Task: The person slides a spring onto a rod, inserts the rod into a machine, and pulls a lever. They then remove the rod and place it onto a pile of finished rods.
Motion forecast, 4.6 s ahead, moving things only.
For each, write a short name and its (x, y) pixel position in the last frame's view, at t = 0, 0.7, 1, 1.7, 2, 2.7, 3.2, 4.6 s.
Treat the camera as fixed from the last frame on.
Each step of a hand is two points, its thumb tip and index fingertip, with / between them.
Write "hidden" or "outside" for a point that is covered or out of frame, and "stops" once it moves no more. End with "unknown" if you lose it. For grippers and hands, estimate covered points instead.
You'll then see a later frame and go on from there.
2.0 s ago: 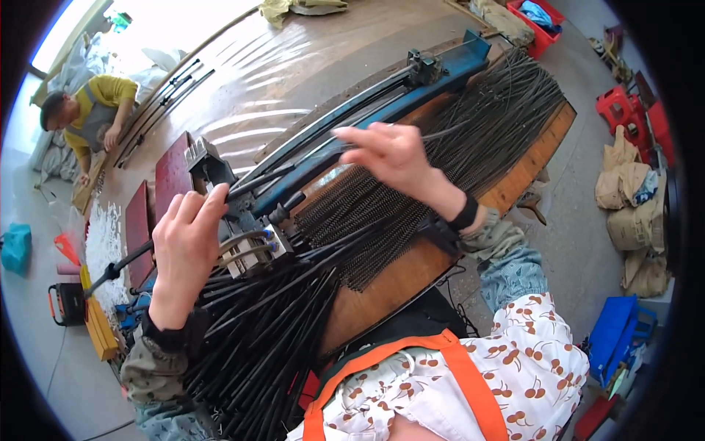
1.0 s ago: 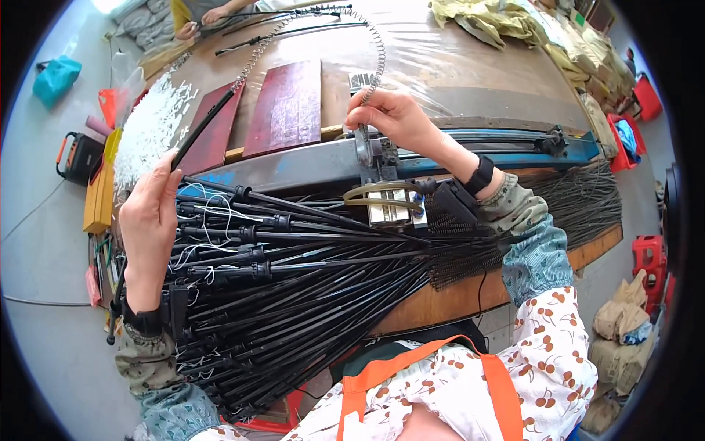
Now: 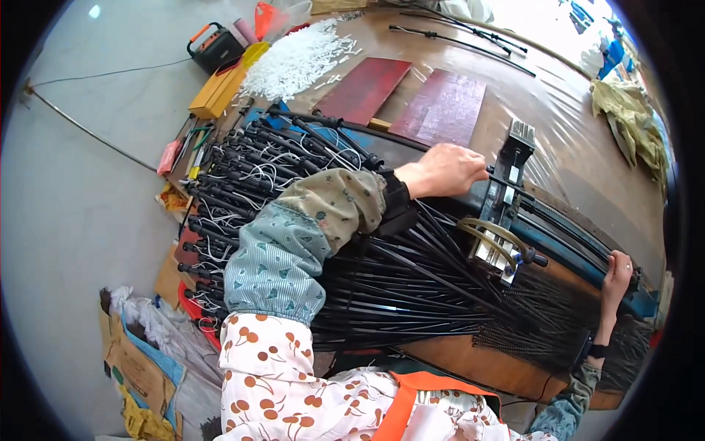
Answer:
black rod with collar: (405, 141) (433, 146) (432, 153) (417, 114) (574, 108) (574, 108) (574, 108) hidden
black rod with collar: hidden hidden hidden hidden (420, 250) (602, 269) (597, 242) (419, 63)
long coil spring: (573, 226) (549, 208) hidden hidden hidden hidden hidden hidden
long coil spring: hidden hidden hidden hidden hidden (600, 330) (597, 324) (560, 124)
left hand: (485, 176)/(474, 171) (478, 173)/(469, 168) (474, 174)/(464, 170) (409, 130)/(413, 123) (488, 327)/(495, 314) (553, 240)/(568, 241) (538, 207)/(555, 209) (396, 57)/(396, 48)
right hand: (614, 256)/(615, 257) (560, 274)/(566, 262) (533, 269)/(537, 255) (507, 322)/(521, 315) (515, 325)/(524, 327) (579, 294)/(596, 281) (579, 292)/(590, 281) (584, 252)/(587, 245)

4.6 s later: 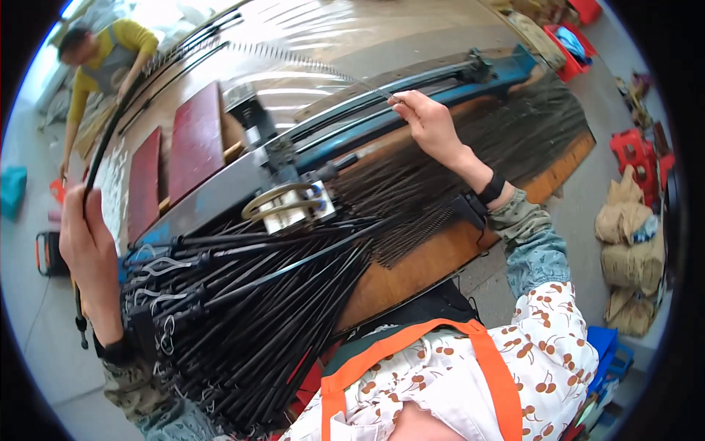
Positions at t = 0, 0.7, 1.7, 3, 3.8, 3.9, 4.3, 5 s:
black rod with collar: (86, 198) (109, 253) (212, 180) (200, 183) (172, 98) stops
black rod with collar: hidden hidden hidden hidden (231, 262) (247, 247) (338, 130) (310, 112)
long coil spring: (264, 51) (137, 85) (377, 93) hidden hidden hidden hidden hidden
left hand: (91, 193)/(88, 185) (106, 252)/(102, 246) (244, 160)/(239, 162) (241, 157)/(234, 160) (404, 224)/(400, 186) (395, 209)/(391, 192) (369, 135)/(401, 113) (332, 122)/(350, 104)
right hand: (397, 105)/(394, 96) (220, 151)/(224, 147) (440, 70)/(442, 68) (357, 158)/(352, 150) (404, 206)/(407, 199) (412, 183)/(412, 163) (469, 118)/(474, 111) (463, 146)/(468, 108)

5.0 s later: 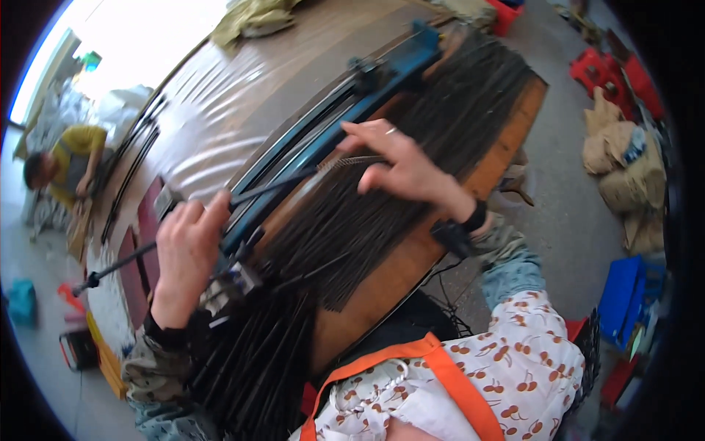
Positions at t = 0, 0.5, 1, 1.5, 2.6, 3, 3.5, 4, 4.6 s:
black rod with collar: (198, 217) (173, 266) (86, 333) (107, 355) (130, 344) (159, 296) (161, 295) (162, 288) (161, 283)
long coil spring: (380, 157) (326, 171) (182, 113) (96, 189) (244, 171) (288, 145) (285, 144) (228, 196) hidden
left hand: (221, 216)/(228, 195) (186, 264)/(188, 238) (89, 331)/(79, 318) (110, 352)/(101, 341) (143, 332)/(138, 320) (185, 261)/(180, 265) (195, 257)/(186, 252) (195, 252)/(188, 257) (182, 250)/(177, 251)
right hand: (357, 180)/(348, 138) (281, 188)/(269, 164) (173, 231)/(172, 228) (164, 254)/(161, 248) (308, 111)/(296, 111) (331, 97)/(336, 95) (335, 99)/(338, 96) (291, 196)/(274, 189) (260, 236)/(252, 227)

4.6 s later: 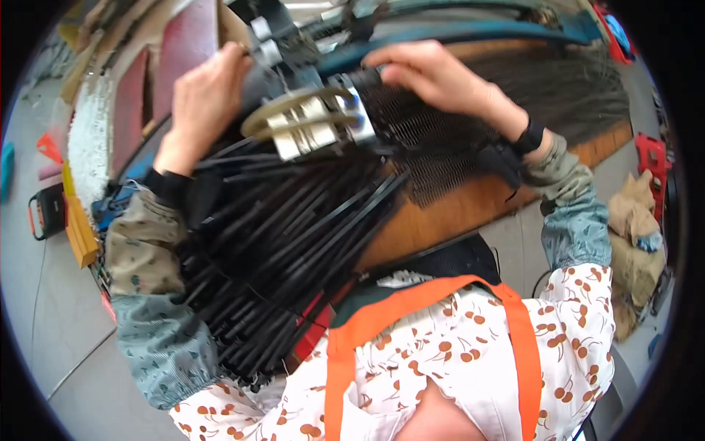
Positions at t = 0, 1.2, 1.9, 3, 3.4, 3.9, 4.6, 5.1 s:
black rod with collar: hidden (384, 107) (334, 20) (63, 152) (71, 211) (81, 195) (179, 123) (183, 118)
long coil spring: hidden (602, 135) (580, 82) outside hidden outside (409, 13) (410, 16)
black machine lever: (374, 76) (389, 79) stops
left hand: (247, 62)/(237, 63) (399, 121)/(437, 89) (401, 35)/(419, 17) (78, 133)/(72, 112) (76, 204)/(67, 189) (90, 185)/(82, 173) (254, 71)/(243, 78) (261, 67)/(249, 75)
right hand: (385, 80)/(376, 66) (521, 104)/(531, 101) (524, 60)/(534, 46) (455, 14)/outside (249, 22)/(248, 26) (285, 34)/(281, 26) (499, 8)/(500, 7) (502, 16)/(498, 8)

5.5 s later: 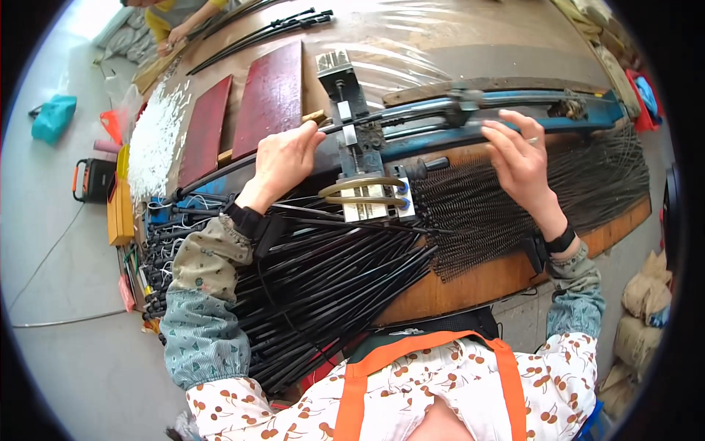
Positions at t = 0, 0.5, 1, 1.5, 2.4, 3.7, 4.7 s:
black rod with collar: hidden hidden hidden hidden hidden (325, 254) (402, 145)
left hand: (324, 135)/(309, 140) (317, 133)/(306, 137) (320, 137)/(313, 136) (320, 136)/(307, 144) (323, 126)/(313, 126) (371, 250)/(387, 229) (420, 158)/(457, 128)
right hand: (493, 145)/(488, 128) (443, 164)/(436, 154) (459, 188)/(469, 190) (455, 191)/(464, 194) (443, 164)/(444, 156) (475, 273)/(470, 266) (535, 184)/(552, 157)

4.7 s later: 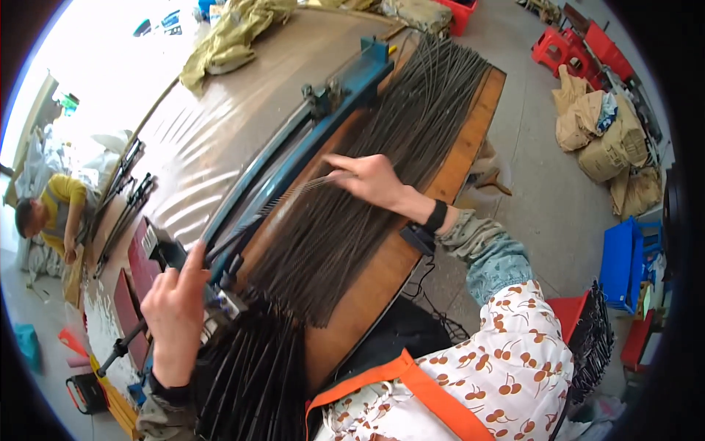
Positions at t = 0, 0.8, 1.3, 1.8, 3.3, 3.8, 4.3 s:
black rod with collar: (182, 284) (196, 247) (163, 282) (80, 337) (156, 332) stops
long coil spring: (352, 174) (369, 137) (315, 183) (182, 148) (256, 175) (223, 212) hidden
left hand: (205, 278)/(203, 244) (226, 234)/(227, 212) (176, 281)/(175, 260) (84, 334)/(76, 324) (176, 289)/(178, 292) (179, 292)/(176, 301) (180, 296)/(177, 306)
right hand: (319, 203)/(311, 171) (333, 144)/(328, 126) (275, 209)/(259, 191) (213, 224)/(213, 222) (293, 119)/(296, 116) (263, 184)/(243, 181) (255, 260)/(243, 253)

